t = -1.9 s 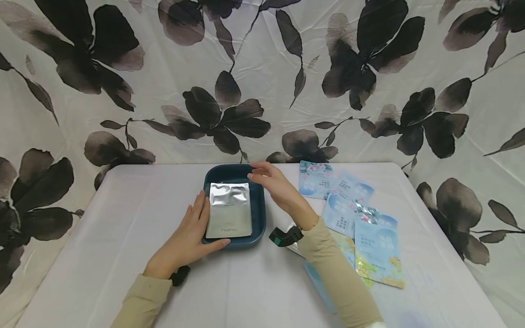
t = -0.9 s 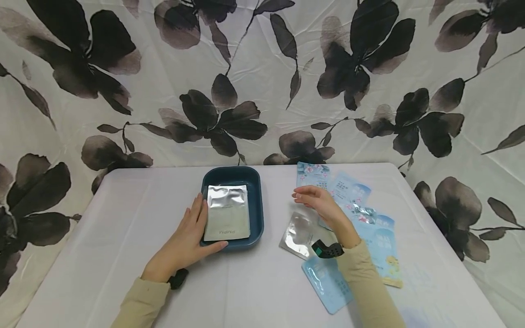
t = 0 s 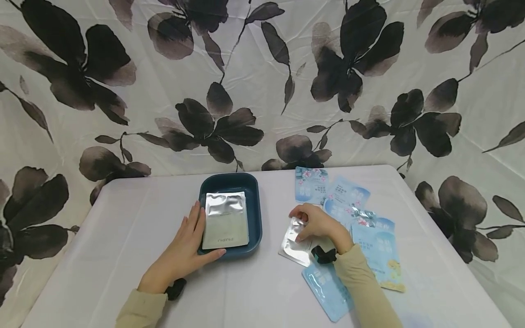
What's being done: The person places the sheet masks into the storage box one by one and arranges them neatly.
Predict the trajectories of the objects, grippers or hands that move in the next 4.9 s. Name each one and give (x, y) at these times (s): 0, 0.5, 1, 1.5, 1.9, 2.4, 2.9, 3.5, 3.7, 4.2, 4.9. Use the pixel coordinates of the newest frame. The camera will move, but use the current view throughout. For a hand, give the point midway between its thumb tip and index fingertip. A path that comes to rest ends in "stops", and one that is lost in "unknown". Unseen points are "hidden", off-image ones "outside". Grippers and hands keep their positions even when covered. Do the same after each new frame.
silver and pale green sheet mask packet: (300, 242) (301, 241) (301, 236) (294, 229) (291, 225) (289, 226) (287, 217) (293, 203) (294, 200) (287, 189) (268, 170)
right hand: (285, 228) (288, 222) (287, 211) (295, 198) (291, 198) (287, 209) (289, 204) (299, 195) (300, 193) (296, 180) (279, 160)

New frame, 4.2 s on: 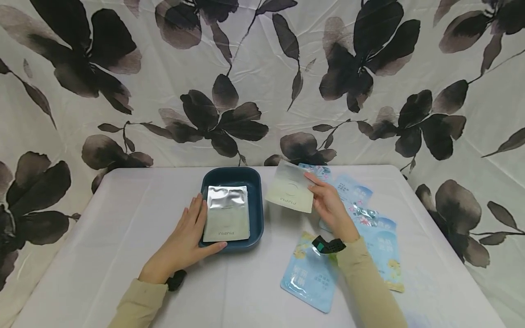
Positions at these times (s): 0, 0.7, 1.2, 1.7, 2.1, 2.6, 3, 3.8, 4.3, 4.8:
silver and pale green sheet mask packet: (291, 187) (273, 168) (258, 163) (240, 170) (237, 182) (228, 203) (226, 210) stops
right hand: (300, 178) (284, 157) (268, 153) (248, 157) (241, 163) (231, 180) (226, 190) (222, 190) (234, 175) (267, 162)

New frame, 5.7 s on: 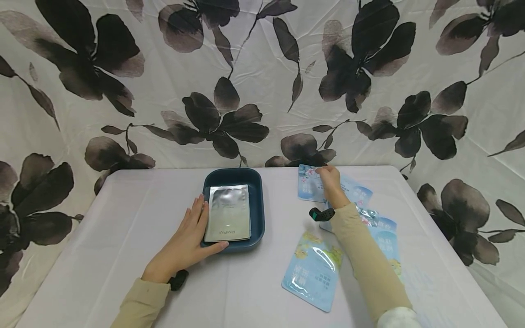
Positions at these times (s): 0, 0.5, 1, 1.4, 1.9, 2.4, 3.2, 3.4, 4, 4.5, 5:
blue sheet mask packet with pink flowers: (313, 183) (312, 183) (305, 184) (297, 188) (293, 192) (293, 193) (289, 199) (288, 198) (285, 182) (290, 170) (283, 165)
right hand: (311, 168) (309, 176) (301, 180) (292, 182) (288, 186) (289, 189) (289, 190) (290, 188) (292, 176) (297, 165) (291, 159)

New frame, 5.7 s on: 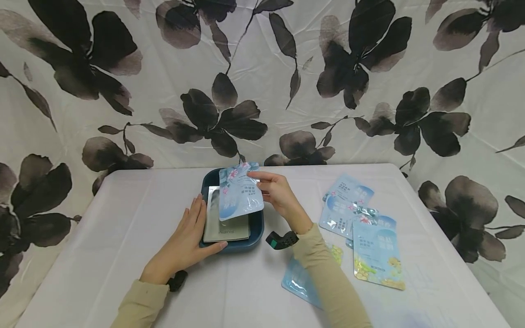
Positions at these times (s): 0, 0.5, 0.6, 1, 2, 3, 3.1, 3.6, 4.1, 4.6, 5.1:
blue sheet mask packet with pink flowers: (240, 191) (228, 207) (228, 207) (227, 209) (230, 207) (233, 211) stops
blue sheet mask packet with yellow flowers: (304, 276) (304, 276) (304, 276) (304, 276) (304, 276) (304, 276) (304, 276) (320, 262) (319, 263) (315, 262) (309, 258)
right hand: (245, 178) (232, 197) (232, 198) (233, 201) (245, 190) (292, 215) (295, 219) (314, 240) (316, 248) (309, 240) (308, 236)

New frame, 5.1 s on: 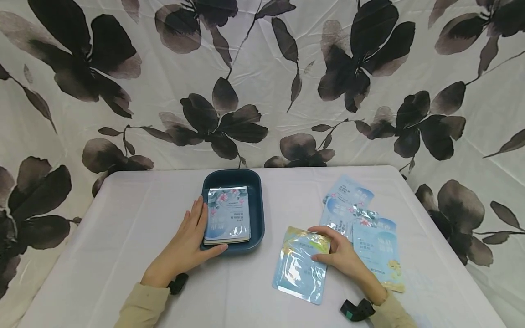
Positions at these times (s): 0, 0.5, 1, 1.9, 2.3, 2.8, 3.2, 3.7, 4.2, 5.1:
blue sheet mask packet with yellow flowers: (302, 265) (302, 255) (303, 247) (299, 243) (301, 221) (292, 202) (276, 193) (252, 187) (238, 200) (227, 213)
right hand: (302, 243) (306, 237) (310, 231) (304, 228) (307, 208) (299, 188) (284, 179) (260, 172) (246, 177) (229, 189)

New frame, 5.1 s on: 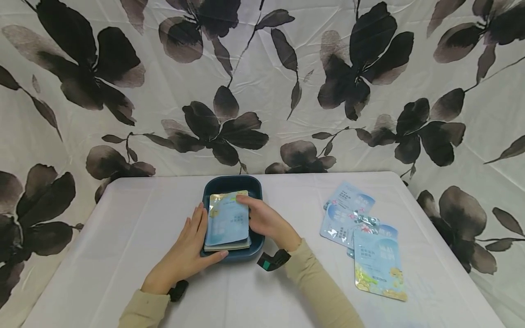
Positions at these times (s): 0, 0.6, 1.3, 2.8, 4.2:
pale blue floral sheet mask packet: (345, 226) (345, 226) (345, 226) (345, 229) (332, 225)
right hand: (230, 195) (233, 194) (294, 175) (330, 214) (321, 205)

